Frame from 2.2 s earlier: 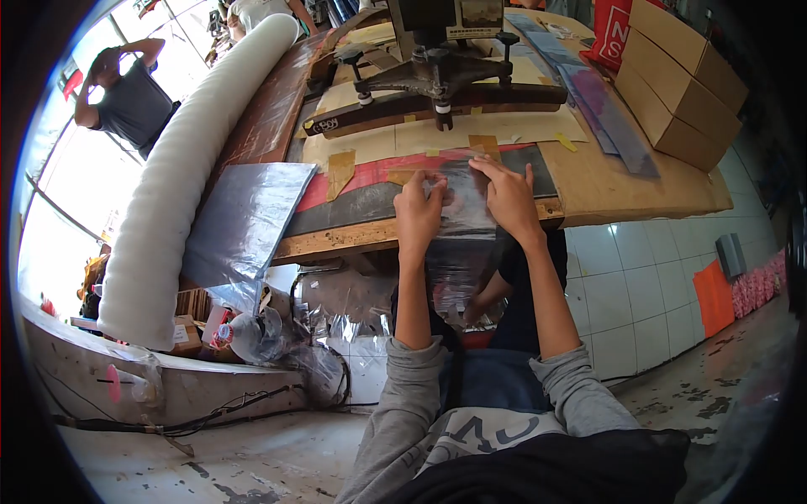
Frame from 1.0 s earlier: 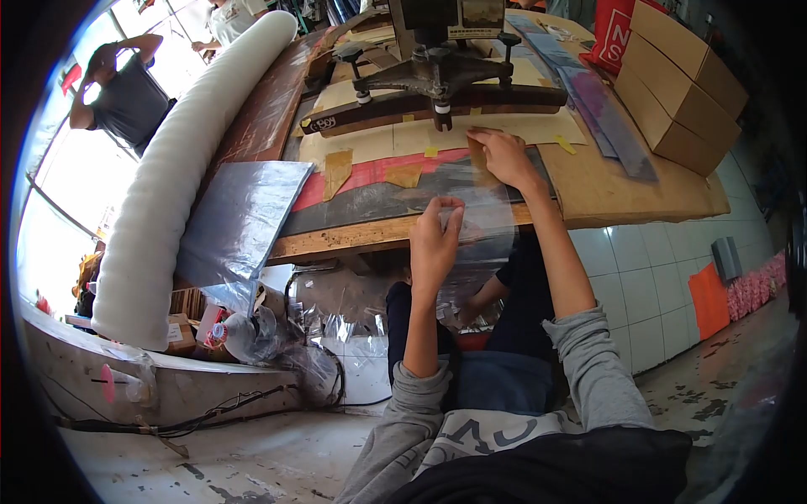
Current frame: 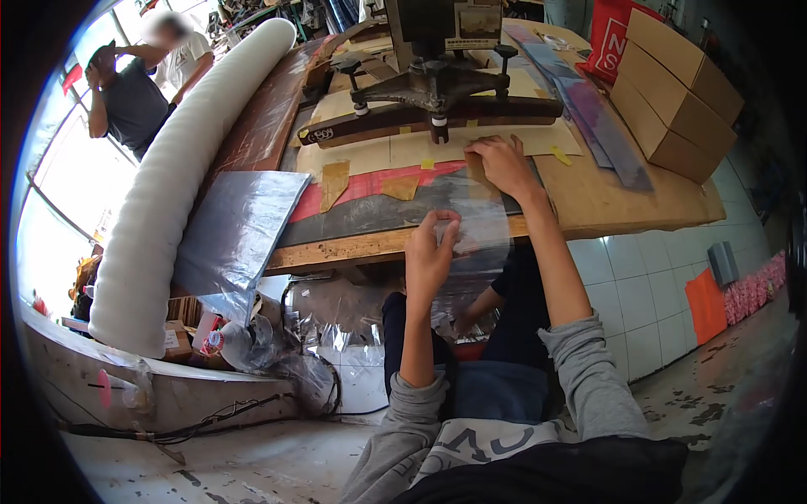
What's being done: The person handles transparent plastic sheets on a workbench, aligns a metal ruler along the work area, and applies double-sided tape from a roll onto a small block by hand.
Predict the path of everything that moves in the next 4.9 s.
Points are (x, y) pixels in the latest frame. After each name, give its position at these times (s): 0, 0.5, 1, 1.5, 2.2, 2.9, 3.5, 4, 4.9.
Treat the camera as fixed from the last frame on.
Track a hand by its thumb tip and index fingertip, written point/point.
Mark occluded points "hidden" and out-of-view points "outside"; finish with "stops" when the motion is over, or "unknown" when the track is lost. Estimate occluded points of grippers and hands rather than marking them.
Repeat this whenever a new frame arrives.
left hand: (454, 225)/(453, 220) (454, 225)/(453, 220) (456, 225)/(454, 221) (455, 225)/(453, 220) (453, 217)/(452, 213) (443, 203)/(444, 200) (442, 203)/(443, 201) stops
right hand: (486, 154)/(471, 150) (482, 157)/(466, 150) (482, 157)/(466, 151) (481, 157)/(462, 153) (490, 168)/(474, 158) (471, 157)/(460, 147) (474, 161)/(460, 149) (470, 158)/(456, 144) (472, 153)/(463, 143)

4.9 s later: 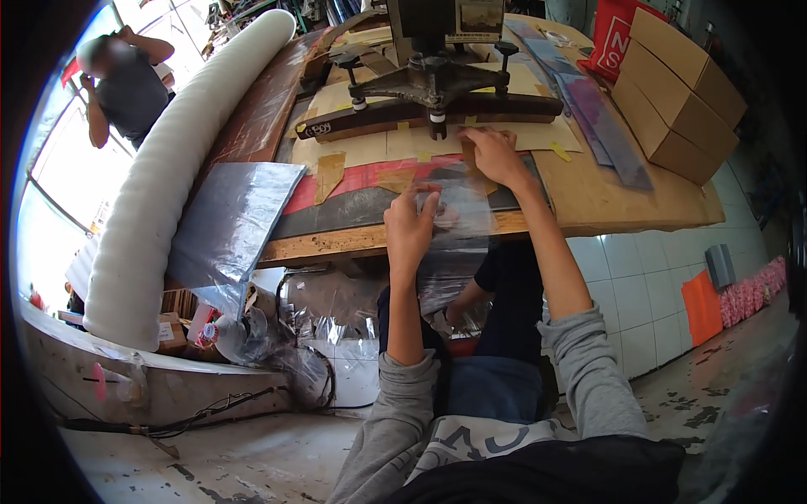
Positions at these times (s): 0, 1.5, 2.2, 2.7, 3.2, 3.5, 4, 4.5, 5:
right hand: (470, 148)/(461, 137) (445, 155)/(459, 148) (443, 156)/(462, 155) (444, 157)/(458, 144) (444, 153)/(457, 136) (445, 153)/(456, 134) (445, 154)/(456, 135) (449, 150)/(459, 133) (456, 201)/(457, 189)

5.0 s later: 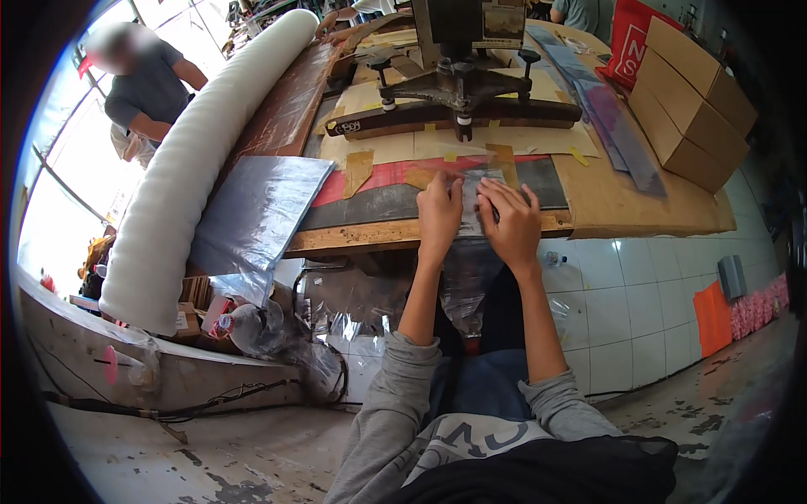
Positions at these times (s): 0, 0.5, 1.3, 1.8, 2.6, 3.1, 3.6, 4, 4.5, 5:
long transparent plastic sheet: (470, 242) (470, 242) (473, 241) (473, 240) (476, 240) (481, 240) (479, 238) (480, 240) (482, 276) (475, 274)
small clear plastic piece: hidden hidden hidden hidden hidden hidden hidden hidden (496, 182) (501, 164)
left hand: (459, 180)/(456, 178) (463, 182)/(456, 178) (463, 183)/(456, 178) (463, 184)/(456, 179) (461, 182)/(457, 178) (461, 184)/(456, 181) (460, 183)/(457, 178) (453, 182)/(453, 176) (467, 275)/(465, 261) (472, 284)/(474, 273)

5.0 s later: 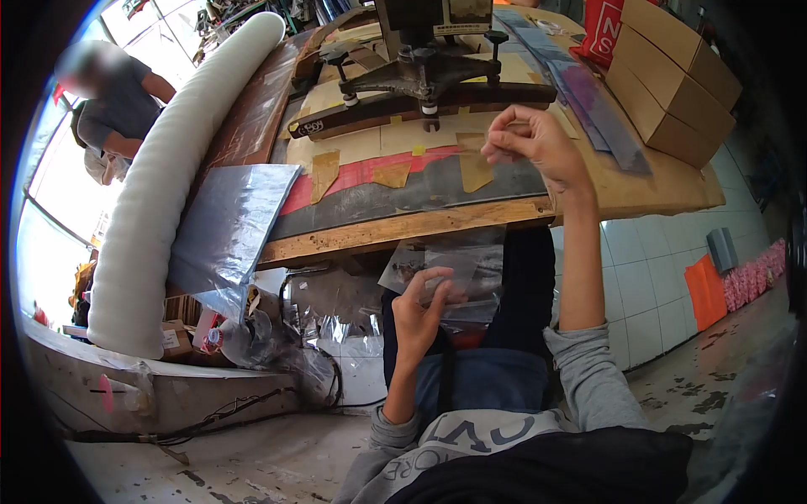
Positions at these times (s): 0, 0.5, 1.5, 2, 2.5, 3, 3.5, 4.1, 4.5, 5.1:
long transparent plastic sheet: (451, 272) (451, 272) (475, 286) (468, 316) (462, 317) (426, 313) (410, 285) (404, 274) (424, 291) (587, 233)
small clear plastic piece: (469, 154) (487, 147) (497, 168) (493, 249) (475, 270) hidden hidden hidden hidden hidden
left hand: (449, 284)/(450, 272) (446, 287)/(445, 276) (481, 285)/(472, 264) (459, 316)/(447, 313) (454, 300)/(440, 298) (408, 265)/(408, 265) (394, 224)/(414, 226) (391, 220)/(408, 225) (413, 242)/(429, 233) (568, 212)/(555, 152)
right hand: (490, 134)/(493, 137) (510, 115)/(508, 129) (541, 140)/(537, 160) (532, 207)/(521, 213) (513, 274)/(500, 267) (575, 191)/(566, 194) (571, 163)/(573, 162) (570, 164)/(573, 159) (564, 232)/(554, 225) (652, 172)/(653, 183)

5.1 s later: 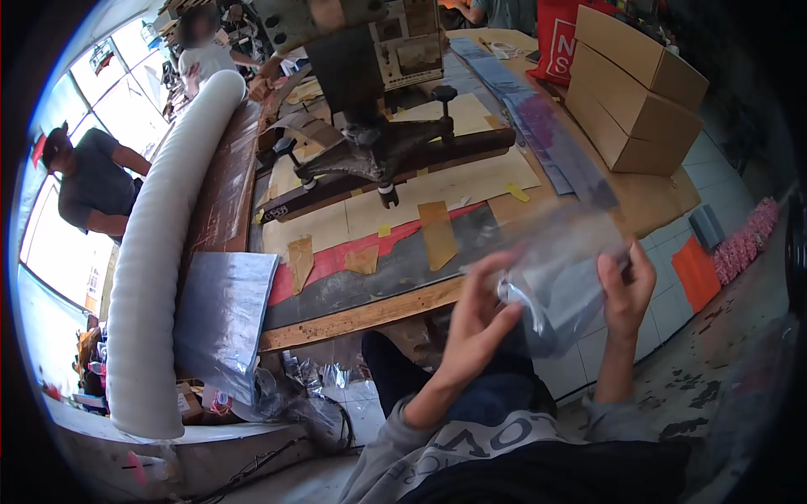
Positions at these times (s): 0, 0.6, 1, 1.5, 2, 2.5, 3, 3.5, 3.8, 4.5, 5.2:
long transparent plastic sheet: (559, 273) (585, 130) (600, 151) stops
long metal ruler: hidden hidden (201, 93) (201, 93) (219, 131) (223, 190) (140, 357) (514, 317) (443, 396) (526, 376) (488, 371)
left hand: (518, 309)/(505, 249) (450, 288)/(450, 258) (343, 281)/(328, 256) (332, 315)/(313, 293) (208, 156)/(229, 151) (259, 253)/(264, 244) (366, 393)/(371, 383) (413, 402)/(387, 399) (368, 353)/(323, 347) (443, 303)/(440, 260) (439, 312)/(435, 257)
right hand: (603, 256)/(606, 260) (563, 101)/(565, 86) (506, 217)/(509, 197) (598, 225)/(608, 210) (583, 242)/(581, 234) (570, 248)/(565, 242) (289, 394)/(273, 392) (428, 391)/(428, 383) (463, 382)/(466, 373) (513, 349)/(499, 332) (470, 308)/(468, 277)

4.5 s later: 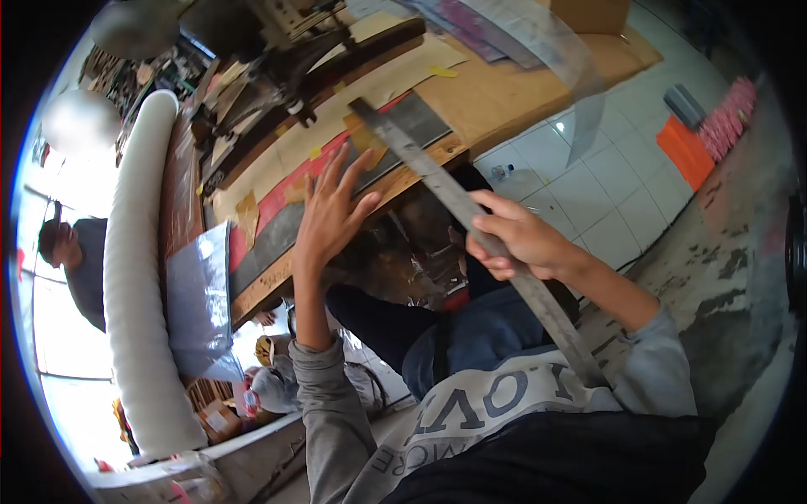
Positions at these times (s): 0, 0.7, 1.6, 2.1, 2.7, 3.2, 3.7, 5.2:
long metal ruler: (485, 233) (446, 250) (371, 168) (394, 166) (423, 164) (506, 85) (436, 9) hidden
left hand: (382, 196)/(366, 152) (390, 213)/(364, 155) stops
right hand: (477, 222)/(456, 209) (413, 191)/(405, 162) (411, 189)/(399, 162) unknown

